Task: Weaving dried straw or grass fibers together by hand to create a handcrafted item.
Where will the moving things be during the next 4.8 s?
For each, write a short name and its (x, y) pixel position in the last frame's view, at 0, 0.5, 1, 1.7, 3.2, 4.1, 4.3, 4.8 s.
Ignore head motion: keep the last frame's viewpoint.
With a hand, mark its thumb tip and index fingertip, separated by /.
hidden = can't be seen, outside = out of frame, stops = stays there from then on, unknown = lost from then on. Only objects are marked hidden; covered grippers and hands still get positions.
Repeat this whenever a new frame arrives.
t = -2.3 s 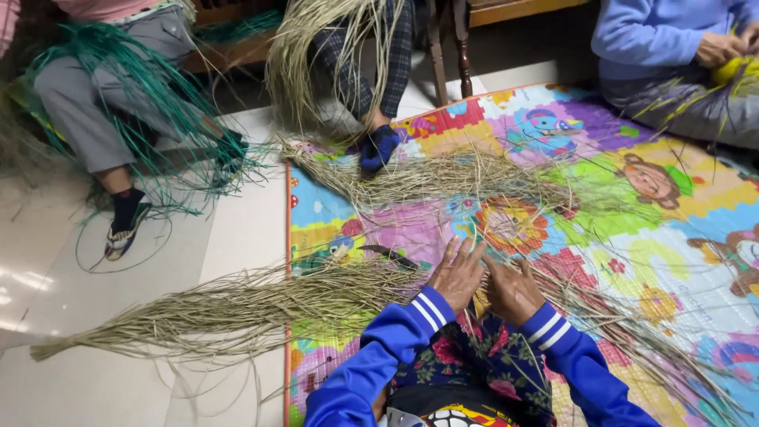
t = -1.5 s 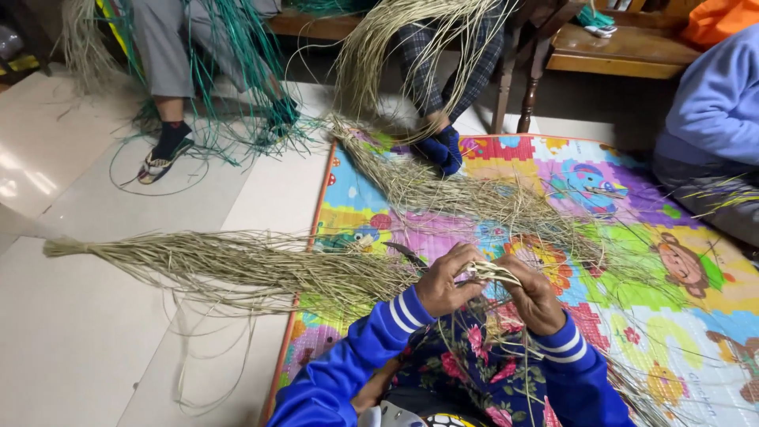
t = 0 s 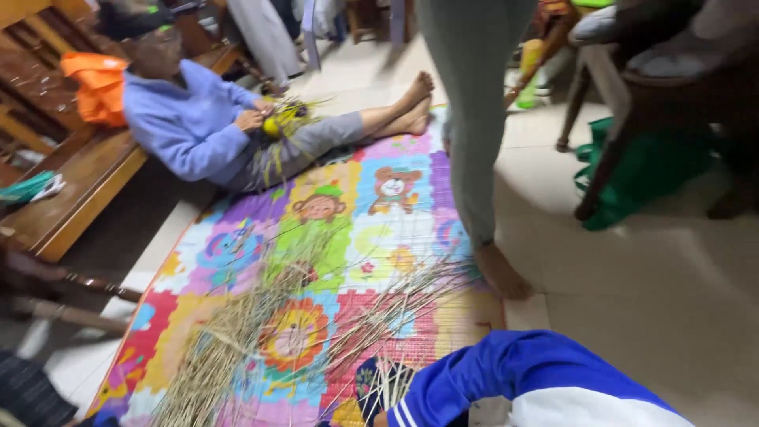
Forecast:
dried straw strands for weaving: hidden (388, 369) (406, 342) (371, 360) (321, 364) (345, 378) outside outside

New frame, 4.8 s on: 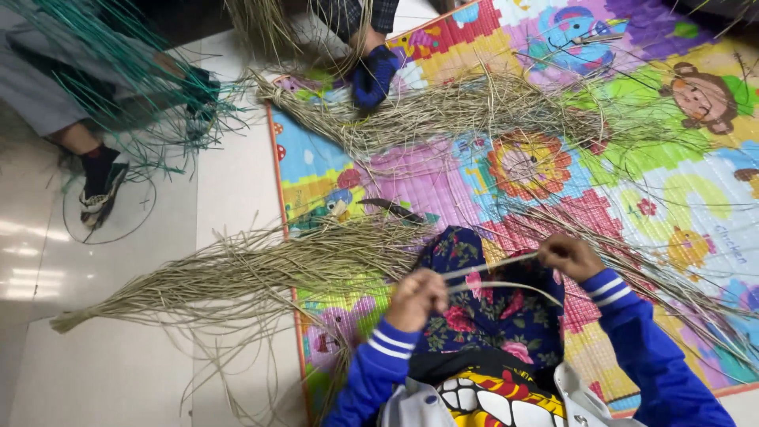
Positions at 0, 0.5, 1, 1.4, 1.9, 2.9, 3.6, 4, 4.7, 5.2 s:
dried straw strands for weaving: (489, 266) (476, 239) (461, 209) (438, 220) (477, 230) (531, 251) (533, 261) (540, 269) (527, 269) (506, 243)
left hand: (437, 281)/(439, 286) (198, 324)/(211, 278) (433, 247)/(432, 241) (447, 246)/(446, 238) (489, 250)/(489, 240) (536, 250)/(533, 248) (538, 261)/(532, 257) (544, 267)/(543, 262) (531, 272)/(537, 267) (342, 160)/(349, 154)
right hand: (540, 256)/(542, 256) (610, 240)/(614, 243) (539, 245)/(532, 230) (517, 241)/(512, 235) (532, 240)/(532, 237) (538, 263)/(540, 263) (539, 267)/(535, 276) (549, 278)/(545, 284) (534, 290)/(529, 286) (592, 302)/(587, 302)

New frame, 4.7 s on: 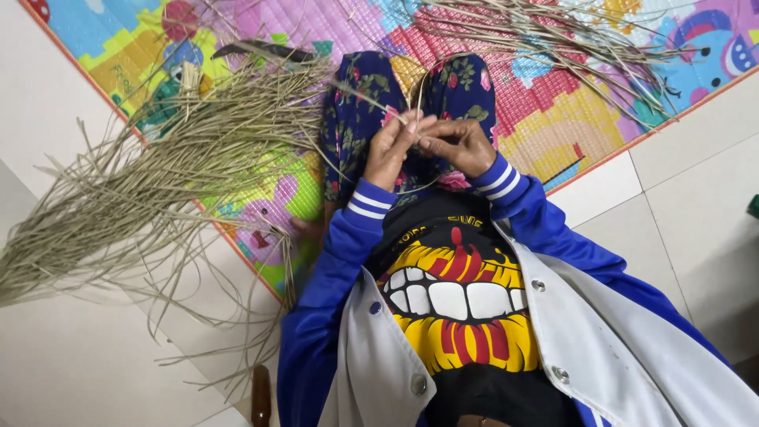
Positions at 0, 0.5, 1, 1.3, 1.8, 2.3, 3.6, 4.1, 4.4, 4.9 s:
dried straw strands for weaving: (409, 121) (368, 103) (425, 114) (421, 118) (393, 103) (363, 97) (394, 134) (394, 140) (398, 139) (401, 136)
left hand: (413, 125)/(421, 112) (16, 59)/(25, 41) (433, 125)/(438, 112) (384, 106)/(395, 100) (230, 200)/(205, 199) (284, 157)/(292, 159) (393, 141)/(396, 132) (390, 141)/(394, 134) (393, 139)/(396, 128) (397, 136)/(398, 128)
right hand: (421, 146)/(416, 143) (487, 134)/(482, 135) (437, 127)/(431, 126) (469, 140)/(462, 142) (539, 115)/(538, 121) (448, 49)/(446, 46) (399, 148)/(400, 146) (396, 150)/(398, 145) (401, 149)/(403, 145) (402, 149)/(402, 145)

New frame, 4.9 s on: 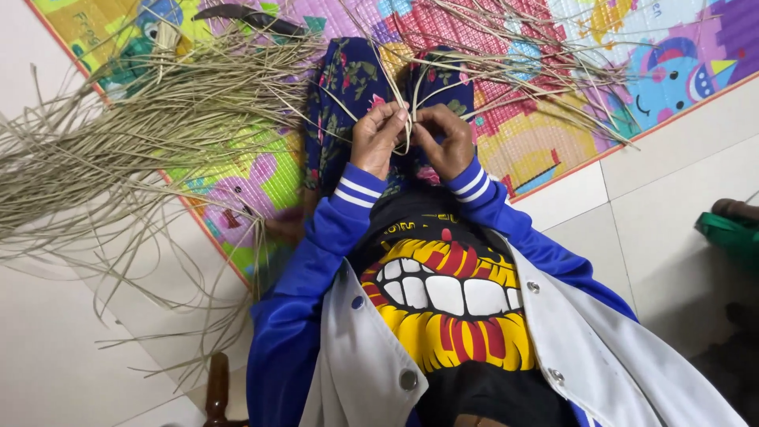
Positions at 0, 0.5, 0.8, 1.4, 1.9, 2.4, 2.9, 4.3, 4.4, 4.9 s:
dried straw strands for weaving: (409, 113) (411, 109) (409, 115) (416, 117) (413, 118) (417, 118) (415, 117) (414, 125) stops
left hand: (403, 114)/(403, 106) (409, 113)/(404, 108) (404, 109)/(399, 106) (407, 105)/(403, 105) (410, 105)/(405, 102) (415, 114)/(412, 109) (414, 117)/(412, 112) (417, 134)/(416, 128) (416, 133)/(413, 128) (416, 139)/(412, 134)
right hand: (412, 125)/(413, 121) (413, 126)/(413, 123) (416, 128)/(414, 124) (421, 129)/(419, 125) (411, 134)/(410, 134) (409, 134)/(409, 133) (410, 132)/(409, 126) (410, 141)/(406, 142) (412, 141)/(408, 146) (412, 145)/(420, 156)

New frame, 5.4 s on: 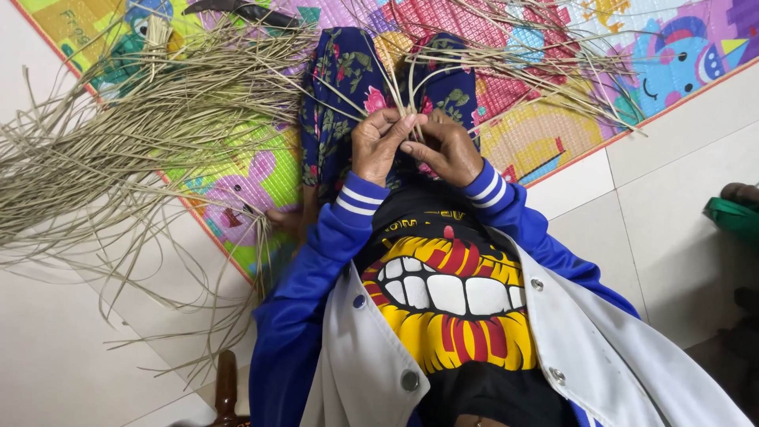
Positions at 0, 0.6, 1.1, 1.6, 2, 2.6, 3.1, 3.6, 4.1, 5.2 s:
dried straw strands for weaving: (409, 116) (406, 112) (392, 104) (383, 115) (411, 148) (449, 173) (439, 177) (418, 175) (409, 173) (410, 169)
left hand: (414, 115)/(415, 116) (411, 109)/(410, 111) (405, 124)/(406, 119) (356, 92)/(355, 88) (409, 143)/(408, 141) (436, 182)/(443, 178) (430, 189)/(435, 183) (417, 179)/(417, 176) (413, 180)/(412, 180) (411, 175)/(411, 175)
right hand: (404, 149)/(416, 148) (396, 146)/(398, 138) (384, 101)/(400, 99) (507, 172)/(501, 182) (579, 210)/(600, 198) (498, 45)/(490, 61) unknown

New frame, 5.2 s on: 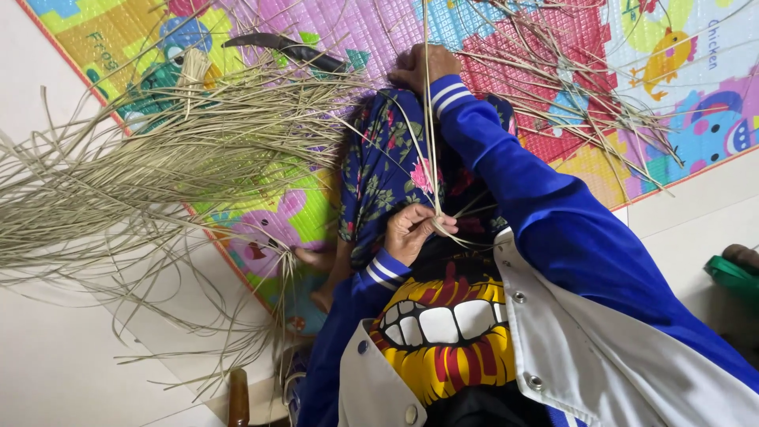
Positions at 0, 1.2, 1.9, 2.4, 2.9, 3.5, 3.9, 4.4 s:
dried straw strands for weaving: (436, 216) (437, 216) (439, 186) (442, 179) (443, 181) (455, 187) stops
left hand: (438, 223)/(436, 221) (442, 223)/(440, 220) (437, 188)/(434, 185) (440, 184)/(436, 179) (441, 183)/(435, 177) (451, 203)/(455, 185) (455, 203)/(459, 184) (451, 201)/(453, 187)
right hand: (391, 72)/(404, 69) (438, 38)/(437, 38) unknown

